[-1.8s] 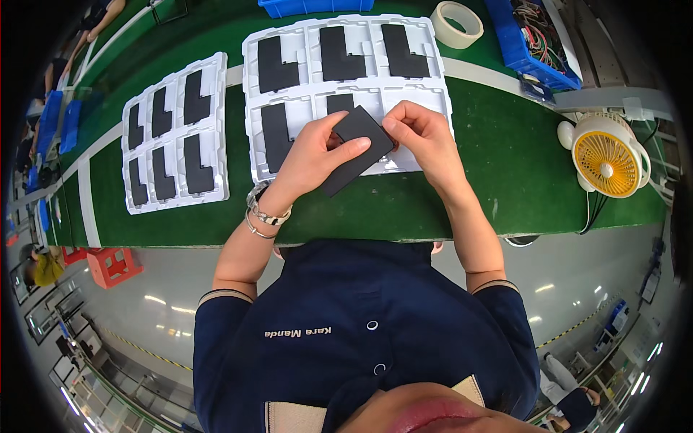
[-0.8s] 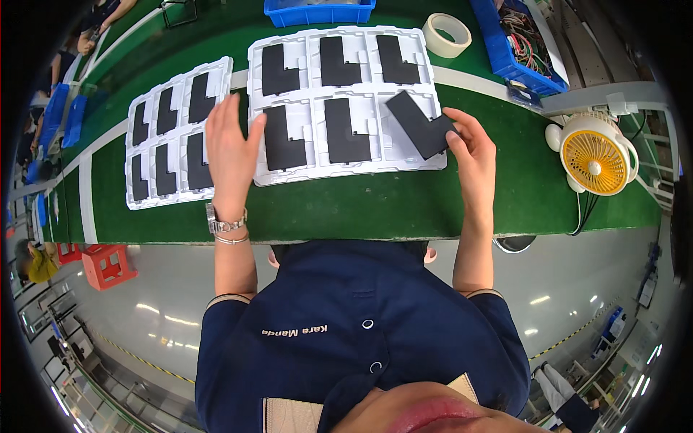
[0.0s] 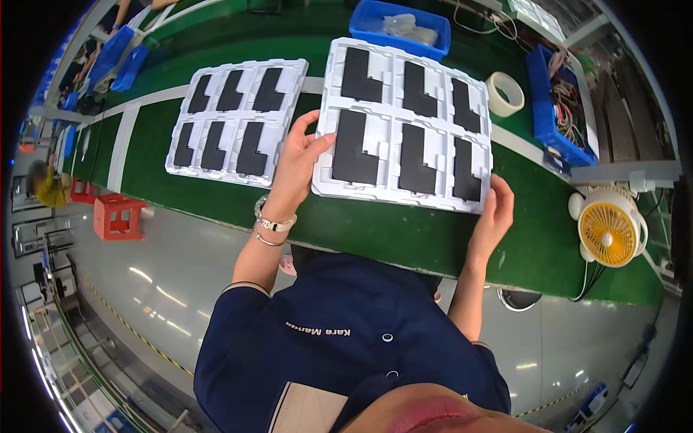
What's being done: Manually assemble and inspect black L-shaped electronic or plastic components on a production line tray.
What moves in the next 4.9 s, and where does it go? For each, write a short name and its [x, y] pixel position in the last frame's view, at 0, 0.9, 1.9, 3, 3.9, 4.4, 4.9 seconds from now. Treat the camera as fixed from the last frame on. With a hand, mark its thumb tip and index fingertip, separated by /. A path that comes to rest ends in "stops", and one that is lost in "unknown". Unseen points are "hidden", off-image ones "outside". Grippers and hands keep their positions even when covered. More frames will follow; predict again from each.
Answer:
white six-slot plastic tray: [409, 121] [405, 129] [411, 149] stops
black L-shaped component: [358, 78] [358, 78] [355, 96] [395, 137] [386, 146] stops
left hand: [332, 135]/[326, 113] [156, 148]/[160, 135] [178, 134]/[177, 130] [396, 135]/[381, 125] [387, 143]/[385, 136] [391, 148]/[381, 137] [397, 150]/[382, 144]
right hand: [491, 191]/[493, 179] [499, 188]/[495, 180] [361, 86]/[362, 69] [400, 146]/[402, 147] [389, 166]/[398, 167] [393, 162]/[397, 171] [396, 160]/[399, 170]

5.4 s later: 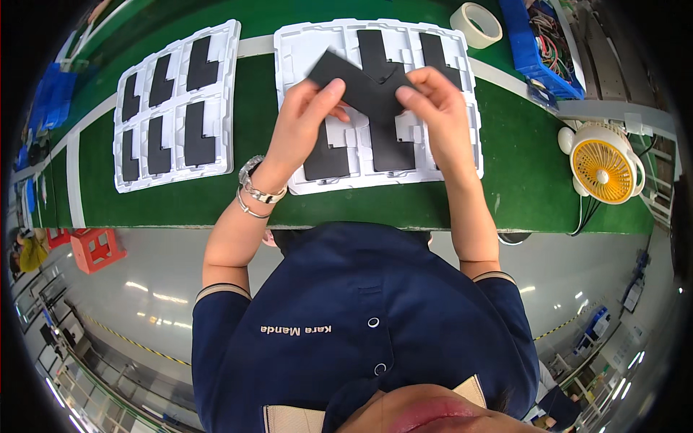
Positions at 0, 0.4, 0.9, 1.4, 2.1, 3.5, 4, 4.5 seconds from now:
black L-shaped component: [363, 91] [363, 115] [358, 112] [367, 117] [357, 95] [308, 62] stops
black L-shaped component: [375, 53] [375, 53] [375, 53] [375, 53] [375, 53] [355, 102] [346, 103] [352, 106]
left hand: [339, 83]/[351, 78] [370, 113]/[368, 98] [366, 109]/[362, 97] [375, 118]/[368, 107] [311, 58]/[296, 37] [366, 102]/[353, 91] [352, 90]/[351, 97] [357, 98]/[348, 102]
right hand: [398, 91]/[400, 85] [394, 94]/[388, 81] [390, 102]/[392, 89] [397, 91]/[393, 104] [395, 73]/[379, 52] [382, 76]/[385, 66] [374, 114]/[367, 114] [367, 111]/[369, 121]

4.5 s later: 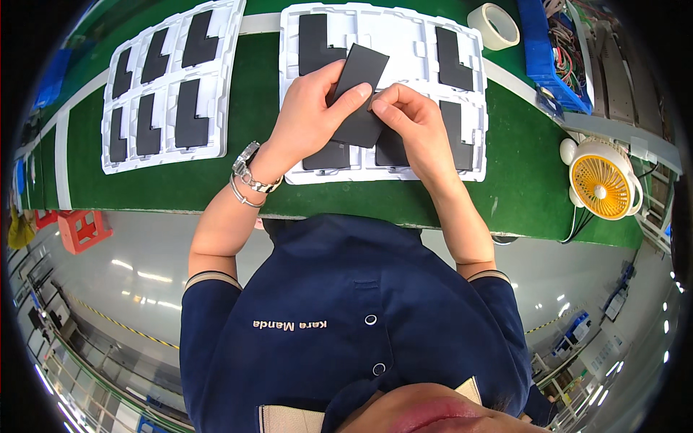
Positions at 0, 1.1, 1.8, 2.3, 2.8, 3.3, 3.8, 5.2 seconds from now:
black L-shaped component: [360, 95] [363, 101] [367, 103] [372, 115] [371, 131] [421, 53] [390, 52] hidden
black L-shaped component: [452, 62] [452, 62] [452, 62] [452, 62] [452, 62] [452, 62] [452, 62] [437, 46]
left hand: [367, 87]/[355, 90] [375, 100]/[372, 85] [376, 99]/[373, 89] [380, 113]/[379, 102] [377, 133]/[381, 118] [361, 88]/[363, 48] [376, 104]/[376, 63] [422, 55]/[411, 26]
right hand: [376, 102]/[376, 112] [394, 92]/[396, 76] [406, 85]/[406, 83] [413, 85]/[403, 101] [397, 106]/[395, 117] [442, 69]/[441, 49] [412, 71]/[414, 52] [448, 29]/[448, 21]

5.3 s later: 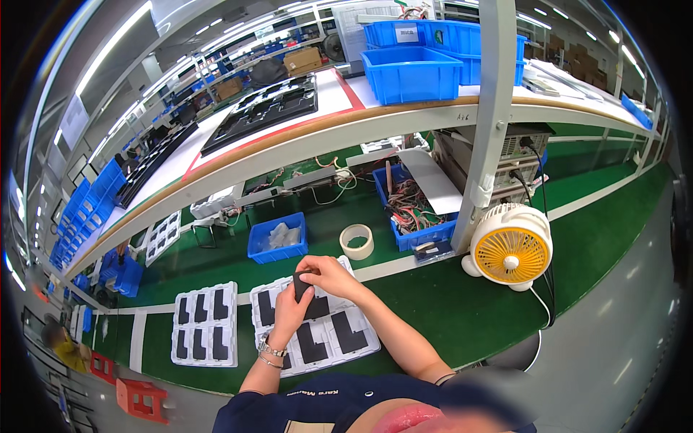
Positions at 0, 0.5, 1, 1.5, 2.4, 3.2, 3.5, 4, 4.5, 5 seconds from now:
black L-shaped component: [303, 287] [277, 301] [281, 312] [288, 317] [314, 320] [311, 323] [297, 324] [280, 322] [281, 320] [282, 326]
left hand: [311, 291]/[305, 283] [276, 290]/[275, 285] [283, 303]/[282, 296] [291, 307]/[294, 304] [320, 312]/[315, 308] [316, 322]/[307, 314] [301, 319]/[294, 316] [282, 313]/[283, 310] [283, 311]/[286, 313] [282, 315]/[287, 317]
right hand: [302, 277]/[301, 272] [288, 297]/[291, 296] [292, 317]/[299, 315] [297, 324]/[303, 323] [323, 324]/[327, 326] [321, 329]/[324, 332] [307, 328]/[312, 330] [289, 324]/[293, 324] [296, 321]/[298, 322] [295, 327]/[295, 327]

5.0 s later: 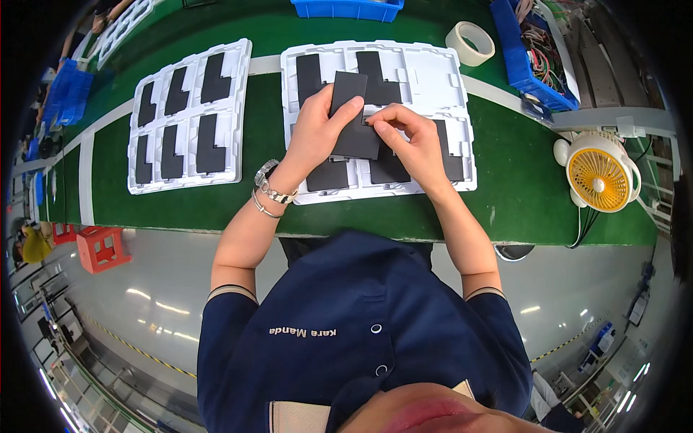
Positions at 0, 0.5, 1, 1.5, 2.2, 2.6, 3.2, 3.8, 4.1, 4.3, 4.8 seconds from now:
black L-shaped component: [352, 117] [357, 117] [353, 104] [375, 131] [367, 114] [372, 122] [375, 127] [377, 147] [375, 149] [389, 142] [431, 80]
left hand: [359, 99]/[356, 103] [368, 108]/[362, 107] [351, 93]/[352, 95] [385, 142]/[382, 135] [376, 125]/[372, 123] [381, 132]/[378, 128] [381, 138]/[378, 136] [377, 163]/[377, 159] [378, 169]/[369, 163] [377, 151]/[374, 133] [329, 76]/[329, 55]
right hand: [376, 124]/[372, 123] [375, 122]/[377, 134] [372, 127]/[376, 129] [386, 117]/[382, 110] [394, 114]/[393, 97] [398, 119]/[400, 109] [402, 106]/[398, 119] [395, 129]/[402, 148] [392, 131]/[390, 136] [402, 121]/[390, 111] [456, 88]/[460, 75]

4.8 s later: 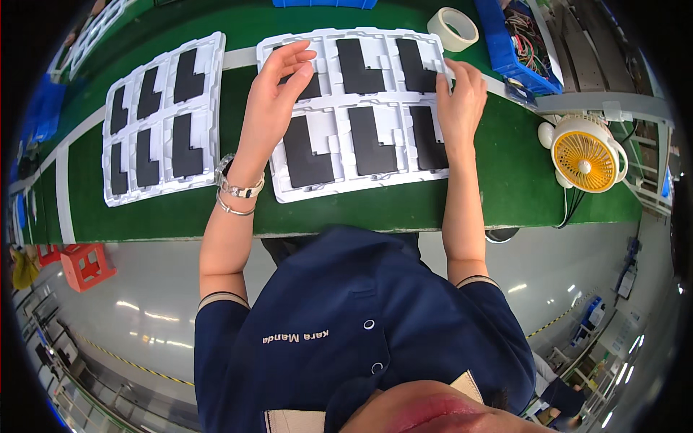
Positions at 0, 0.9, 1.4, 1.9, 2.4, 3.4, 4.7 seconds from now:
black L-shaped component: [304, 157] [344, 114] [330, 103] [333, 99] [342, 106] [344, 109] [353, 131]
left hand: [310, 68]/[309, 45] [361, 114]/[345, 115] [346, 94]/[344, 96] [342, 91]/[340, 92] [348, 102]/[340, 98] [352, 104]/[346, 94] [359, 129]/[357, 122]
right hand: [440, 76]/[444, 62] [374, 88]/[377, 80] [357, 115]/[356, 113] [360, 107]/[355, 113] [358, 114]/[361, 123] [377, 98]/[372, 82] [383, 94]/[379, 111]

